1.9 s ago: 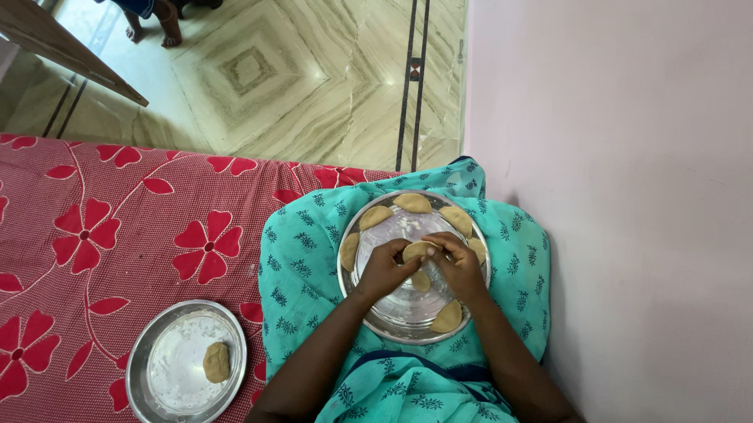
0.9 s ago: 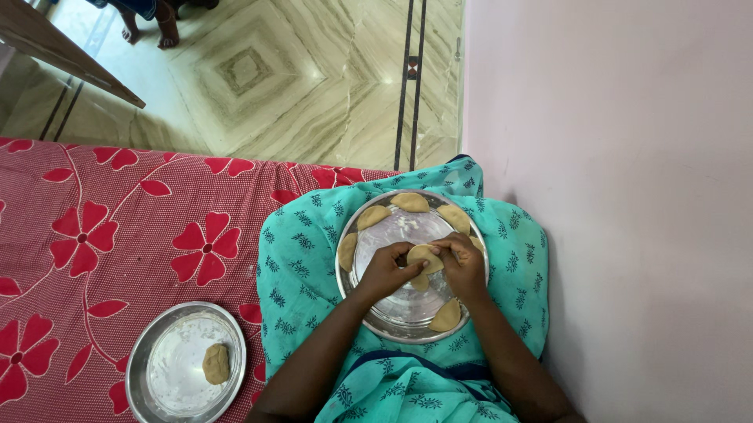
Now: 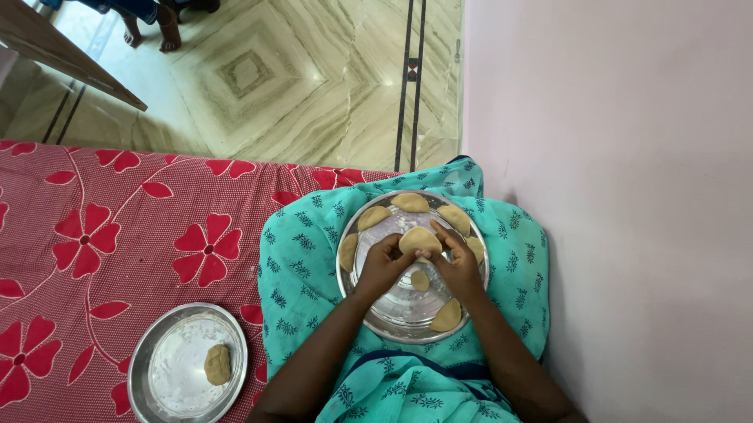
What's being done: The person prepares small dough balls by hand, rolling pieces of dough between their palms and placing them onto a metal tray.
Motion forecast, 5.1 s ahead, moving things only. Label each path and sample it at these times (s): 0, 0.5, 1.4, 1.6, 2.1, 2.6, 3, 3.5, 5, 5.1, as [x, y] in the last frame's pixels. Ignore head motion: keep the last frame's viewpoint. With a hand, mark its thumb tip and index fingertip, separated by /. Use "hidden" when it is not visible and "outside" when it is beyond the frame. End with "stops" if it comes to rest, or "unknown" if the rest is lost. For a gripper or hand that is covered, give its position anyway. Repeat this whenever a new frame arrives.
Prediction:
flattened dough disc: [419, 242] [424, 255] [422, 249] [423, 248] [422, 252] [422, 256] [417, 244] [419, 254] stops
left hand: [419, 253]/[416, 250] [420, 253]/[421, 250] [416, 253]/[417, 239] [414, 247]/[415, 246] [416, 253]/[410, 226] [419, 256]/[416, 232] [418, 251]/[415, 248] [415, 248]/[416, 252] [415, 252]/[414, 235] [416, 249]/[418, 243]
right hand: [425, 252]/[429, 231] [430, 249]/[430, 246] [433, 243]/[429, 243] [430, 247]/[427, 240] [430, 247]/[427, 246] [429, 249]/[429, 247] [431, 247]/[429, 238] [428, 249]/[426, 243] [425, 253]/[420, 249] [423, 254]/[418, 250]

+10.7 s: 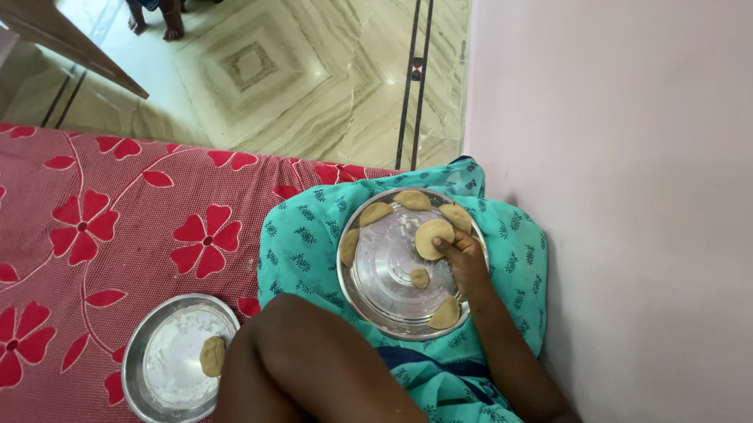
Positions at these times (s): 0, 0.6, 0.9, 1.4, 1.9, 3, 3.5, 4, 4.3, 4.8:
flattened dough disc: [434, 239] [419, 244] [423, 248] [422, 243] [421, 250] [418, 259] [427, 247] [427, 245] stops
left hand: [500, 346]/[518, 299] [356, 228]/[348, 189] [389, 220]/[376, 190] [422, 247]/[417, 234] [412, 236]/[410, 235] [419, 247]/[418, 231] [415, 244]/[414, 242] stops
right hand: [436, 240]/[432, 232] [422, 244]/[418, 238] [426, 250]/[421, 243] [425, 249]/[422, 243] [426, 245]/[422, 243] [420, 252]/[416, 252] [423, 254]/[424, 241] [424, 255]/[429, 237] [430, 250]/[431, 237] [425, 253]/[425, 241]

